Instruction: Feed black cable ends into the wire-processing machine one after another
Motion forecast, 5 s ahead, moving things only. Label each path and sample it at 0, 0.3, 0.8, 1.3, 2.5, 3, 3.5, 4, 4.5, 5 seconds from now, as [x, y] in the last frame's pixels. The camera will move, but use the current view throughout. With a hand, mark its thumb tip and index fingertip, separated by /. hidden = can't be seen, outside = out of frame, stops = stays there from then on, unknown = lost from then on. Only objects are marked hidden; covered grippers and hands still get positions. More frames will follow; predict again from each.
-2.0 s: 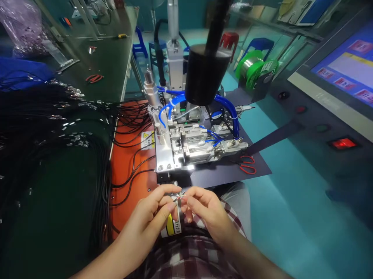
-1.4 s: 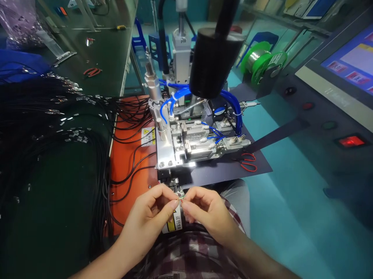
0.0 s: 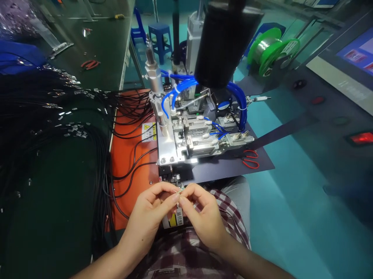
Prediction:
left hand: [180, 194]/[180, 193] [181, 195]/[181, 197] [177, 192]/[179, 198] [180, 198]/[180, 203] [179, 196]/[179, 201] [180, 195]/[180, 201] [178, 195]/[180, 199] [179, 196]/[180, 199] [184, 203]/[183, 209] [182, 198]/[181, 204]
right hand: [180, 196]/[182, 206] [180, 198]/[181, 207] [182, 196]/[182, 197] [184, 193]/[184, 198] [182, 199]/[185, 201] [182, 198]/[185, 199] [184, 197]/[186, 197] [183, 196]/[185, 198] stops

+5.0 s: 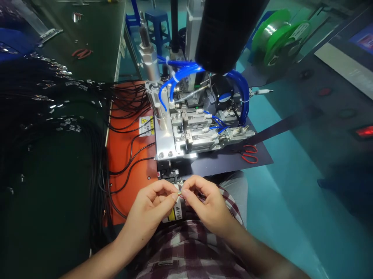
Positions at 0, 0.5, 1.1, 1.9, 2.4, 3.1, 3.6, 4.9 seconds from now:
black cable with stripped end: [118, 210] [119, 211] [111, 205] [117, 190] [119, 190] [116, 204] stops
left hand: [180, 193]/[179, 199] [180, 194]/[180, 194] [169, 186]/[169, 182] [164, 179]/[174, 174] stops
right hand: [182, 189]/[184, 196] [179, 190]/[184, 199] [181, 176]/[184, 182] [180, 170]/[182, 175] [182, 170]/[183, 176] [180, 168]/[182, 173] [182, 175]/[181, 181] [180, 167]/[182, 172]

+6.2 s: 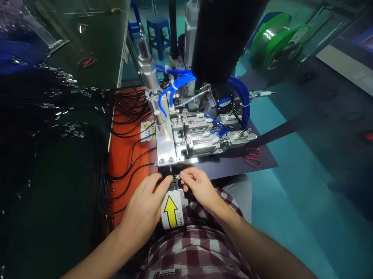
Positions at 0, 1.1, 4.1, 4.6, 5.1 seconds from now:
black cable with stripped end: [117, 212] [120, 209] [135, 180] stops
black cable with stripped end: hidden hidden [122, 223] [110, 215] [116, 213]
right hand: [179, 172]/[181, 179] [179, 171]/[182, 181] [169, 226]/[172, 222] [180, 214]/[182, 202] [193, 199]/[191, 187]

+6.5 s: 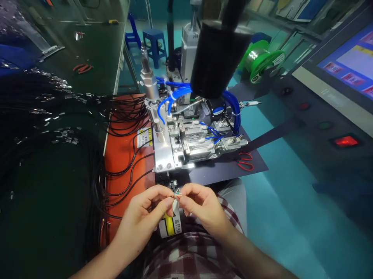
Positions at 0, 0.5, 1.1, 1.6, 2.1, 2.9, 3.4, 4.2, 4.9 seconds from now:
black cable with stripped end: [114, 216] [114, 218] [116, 213] [117, 211] [118, 212] [118, 212] [118, 209] [116, 204] [116, 203]
left hand: [175, 199]/[176, 204] [176, 195]/[174, 202] [175, 198]/[173, 201] [174, 196]/[172, 205] [179, 199]/[174, 205] [179, 199]/[176, 205] [179, 197]/[176, 205] [161, 192]/[169, 186] [161, 193]/[171, 184]
right hand: [177, 198]/[180, 202] [176, 203]/[178, 208] [174, 202]/[175, 210] [176, 203]/[175, 207] [181, 199]/[181, 206] [180, 198]/[181, 205] [181, 194]/[183, 202] [179, 179]/[182, 186] [181, 180]/[182, 185]

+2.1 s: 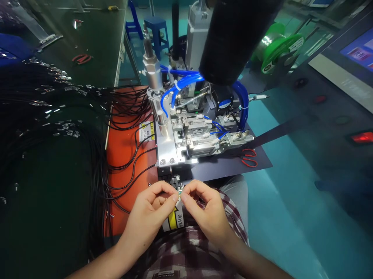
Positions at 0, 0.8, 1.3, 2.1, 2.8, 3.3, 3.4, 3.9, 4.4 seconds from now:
black cable with stripped end: [119, 206] [120, 207] [120, 203] [117, 198] stops
left hand: [182, 194]/[177, 201] [182, 195]/[178, 200] [182, 192]/[179, 200] [163, 187]/[171, 181] [163, 187]/[173, 179] stops
right hand: [183, 195]/[184, 201] [183, 193]/[184, 200] [184, 190]/[186, 198] [182, 174]/[185, 181] [183, 175]/[185, 180] stops

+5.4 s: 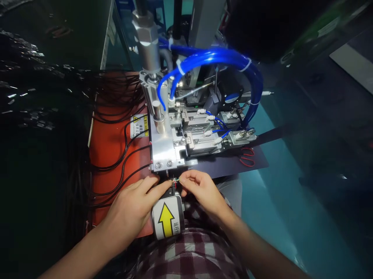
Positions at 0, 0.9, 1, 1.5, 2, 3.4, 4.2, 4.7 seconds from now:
black cable with stripped end: [103, 205] [94, 209] [91, 211] [88, 213] [97, 212] [101, 206] [108, 182] [108, 182]
left hand: [155, 191]/[170, 183] [156, 192]/[167, 184] [156, 193]/[167, 185] [157, 193]/[167, 186] [154, 201]/[168, 184] [139, 214]/[144, 187] [115, 204]/[137, 196] [84, 233]/[102, 235]
right hand: [179, 180]/[179, 186] [180, 176]/[178, 182] [175, 177]/[175, 182] [179, 177]/[179, 183] [176, 176]/[178, 182] [179, 173]/[179, 183] [202, 186]/[198, 195] [201, 200]/[199, 198]

